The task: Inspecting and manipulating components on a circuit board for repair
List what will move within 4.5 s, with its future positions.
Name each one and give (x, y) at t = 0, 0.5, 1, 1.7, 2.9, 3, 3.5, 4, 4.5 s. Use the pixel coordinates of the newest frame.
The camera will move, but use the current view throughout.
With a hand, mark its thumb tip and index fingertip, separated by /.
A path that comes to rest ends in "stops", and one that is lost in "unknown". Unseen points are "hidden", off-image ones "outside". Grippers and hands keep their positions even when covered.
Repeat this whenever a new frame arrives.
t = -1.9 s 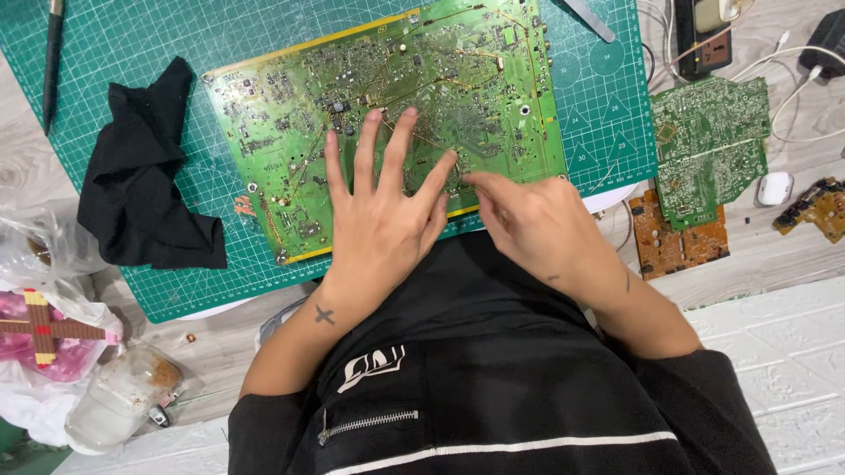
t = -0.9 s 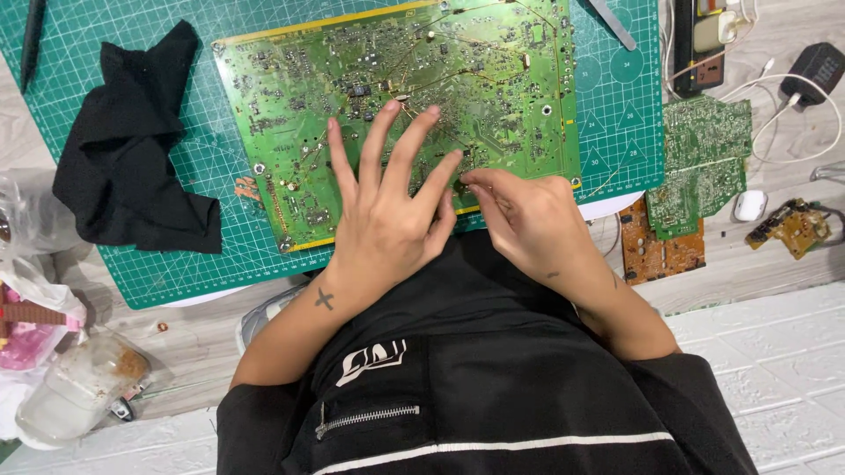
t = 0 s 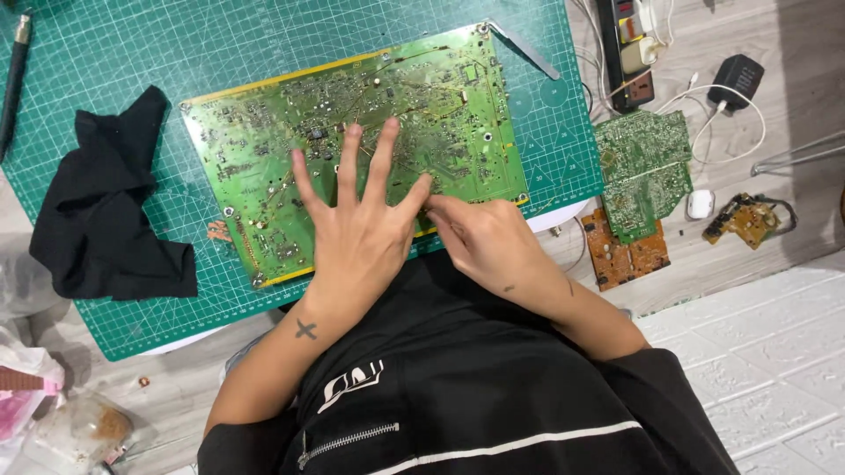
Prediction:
thin copper wire: (428, 195) (428, 193) (443, 170) (426, 177) (418, 177) (418, 178) (415, 180) (415, 182) (410, 174)
left hand: (415, 208)/(423, 170) (428, 206)/(420, 175) (420, 200)/(425, 177) (418, 201)/(429, 175) (409, 189)/(403, 175) (407, 189)/(402, 176) (404, 189)/(401, 176) (392, 177)/(388, 172) (327, 180)/(355, 209)
right hand: (439, 223)/(427, 207) (436, 218)/(436, 203) (468, 171)/(454, 162) (449, 179)/(440, 174) (443, 181)/(448, 183) (444, 181)/(446, 184) (444, 182)/(447, 185) (444, 189)/(437, 187) (448, 188)/(436, 184)

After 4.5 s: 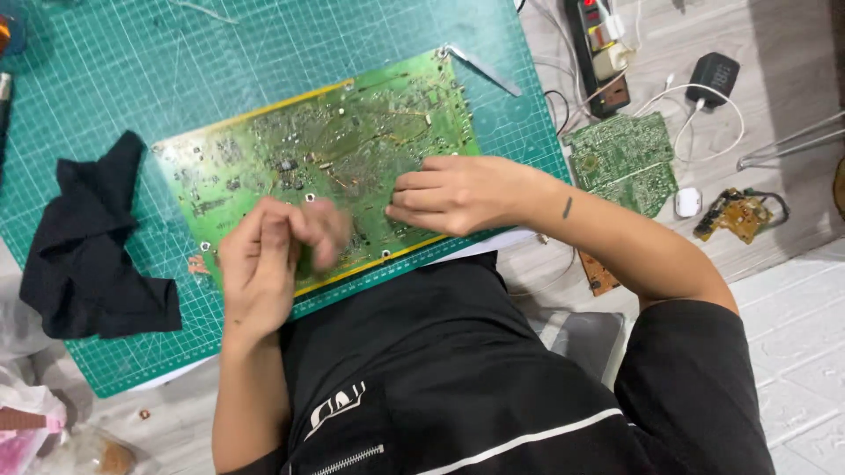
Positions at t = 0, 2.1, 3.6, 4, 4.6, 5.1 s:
thin copper wire: (363, 197) (380, 186) (385, 185) (388, 189) (383, 181) (387, 187)
left hand: (272, 212)/(308, 236) outside unknown
right hand: (402, 208)/(390, 205) (428, 212)/(399, 199) (412, 210)/(409, 207) (416, 212)/(410, 206) (400, 204)/(394, 202) (402, 199)/(400, 197)

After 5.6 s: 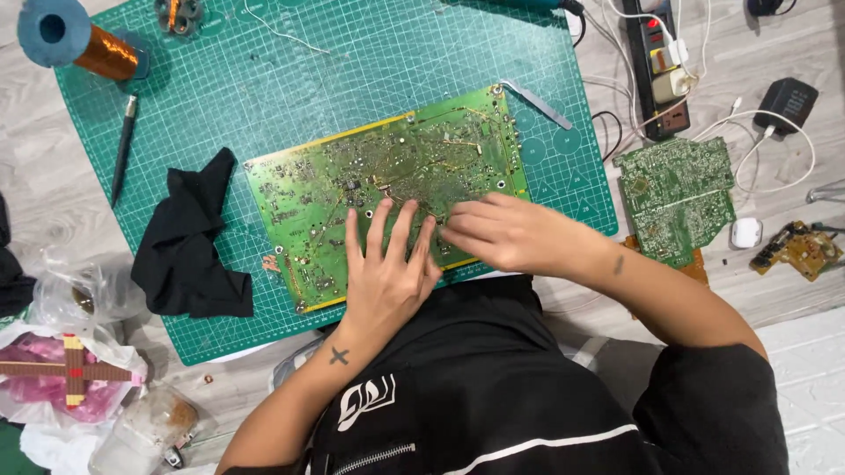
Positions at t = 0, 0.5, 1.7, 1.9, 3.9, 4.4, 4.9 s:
thin copper wire: (436, 222) (440, 209) (452, 219) (454, 217) (450, 220) (461, 224) (459, 226)
left hand: (425, 250)/(432, 216) (443, 260)/(439, 212) (446, 272)/(454, 225) (448, 272)/(457, 224) (440, 269)/(446, 223) (450, 267)/(449, 227) (446, 281)/(452, 226)
right hand: (455, 235)/(449, 232) (534, 286)/(543, 283) (534, 264)/(529, 261) (531, 267)/(526, 276) unknown

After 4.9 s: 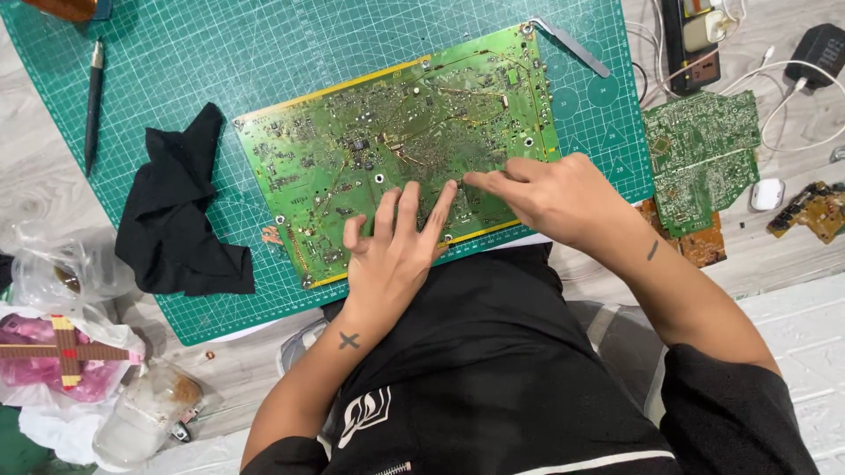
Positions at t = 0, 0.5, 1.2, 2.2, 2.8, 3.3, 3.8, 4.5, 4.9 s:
thin copper wire: (459, 181) (460, 180) (467, 183) (474, 195) (477, 183) (467, 184) (472, 177) (473, 175) (480, 175)
left hand: (442, 241)/(451, 181) (438, 240)/(450, 180) (445, 236)/(454, 186) (465, 224)/(444, 178) (462, 227)/(441, 181) (463, 233)/(405, 166) (460, 225)/(433, 180) stops
right hand: (494, 175)/(478, 175) (501, 177)/(478, 175) (511, 183)/(485, 179) (548, 222)/(519, 202) (560, 166)/(531, 161) (561, 158)/(526, 152) (562, 151)/(527, 149) (570, 147)/(539, 150) (572, 153)/(542, 154)

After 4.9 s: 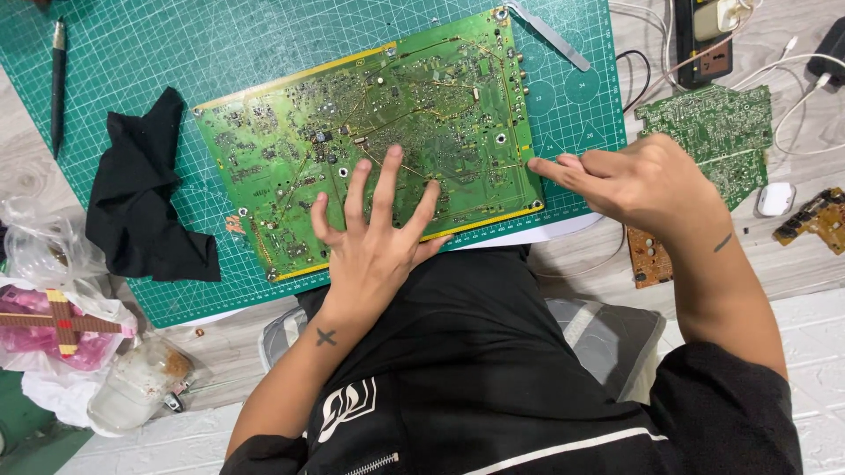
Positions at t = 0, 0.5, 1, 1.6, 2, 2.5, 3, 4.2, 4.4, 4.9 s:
large green circuit board with yellow edges: (372, 142) (372, 142) (372, 142) (379, 152) (361, 149) (348, 151) stops
thin copper wire: (473, 173) (477, 172) (483, 173) (481, 179) (473, 190) (482, 192) (492, 186) (475, 180) (475, 180) (460, 178)
left hand: (446, 225)/(429, 179) (440, 233)/(436, 177) (450, 230)/(442, 179) (431, 216)/(446, 174) (414, 225)/(432, 181) (459, 232)/(441, 182) (458, 234)/(460, 183) (459, 234)/(463, 186) (461, 235)/(463, 188) (462, 238)/(458, 199)
right hand: (571, 155)/(538, 154) (578, 152)/(542, 151) (578, 154)/(537, 153) (580, 167)/(536, 162) (592, 196)/(542, 179) (585, 202)/(541, 181) (593, 190)/(550, 172) (504, 179)/(496, 177) (502, 177)/(499, 175) (493, 161)/(502, 171)

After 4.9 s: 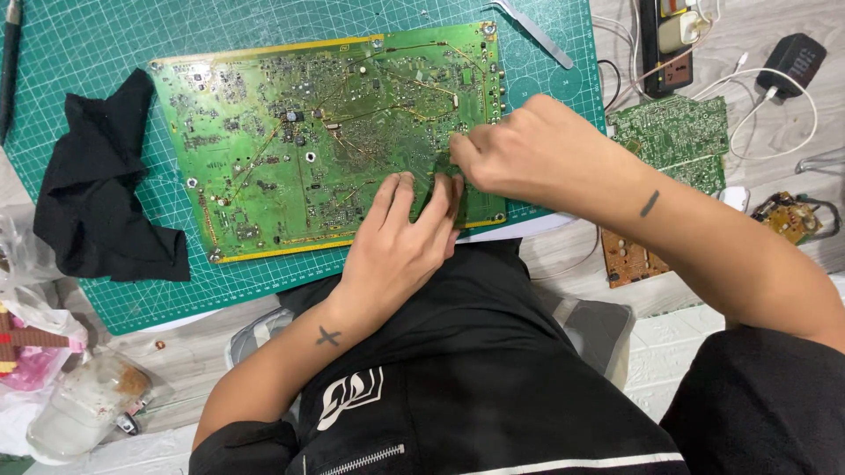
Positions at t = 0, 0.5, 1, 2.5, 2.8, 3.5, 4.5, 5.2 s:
thin copper wire: (452, 161) (425, 168) (427, 173) (441, 189) (447, 196) (471, 185) (483, 176) (491, 175)
left hand: (453, 221)/(450, 181) (446, 211)/(420, 179) (445, 227)/(424, 171) (446, 217)/(427, 194) (453, 217)/(447, 170) (451, 215)/(452, 167) (452, 208)/(455, 163) (454, 205)/(473, 158)
right hand: (484, 145)/(493, 155) (446, 158)/(473, 166) (436, 182)/(476, 186) (446, 199)/(457, 202) (468, 210)/(456, 200) (506, 221)/(481, 198) (558, 200)/(516, 182) (562, 201)/(521, 185)

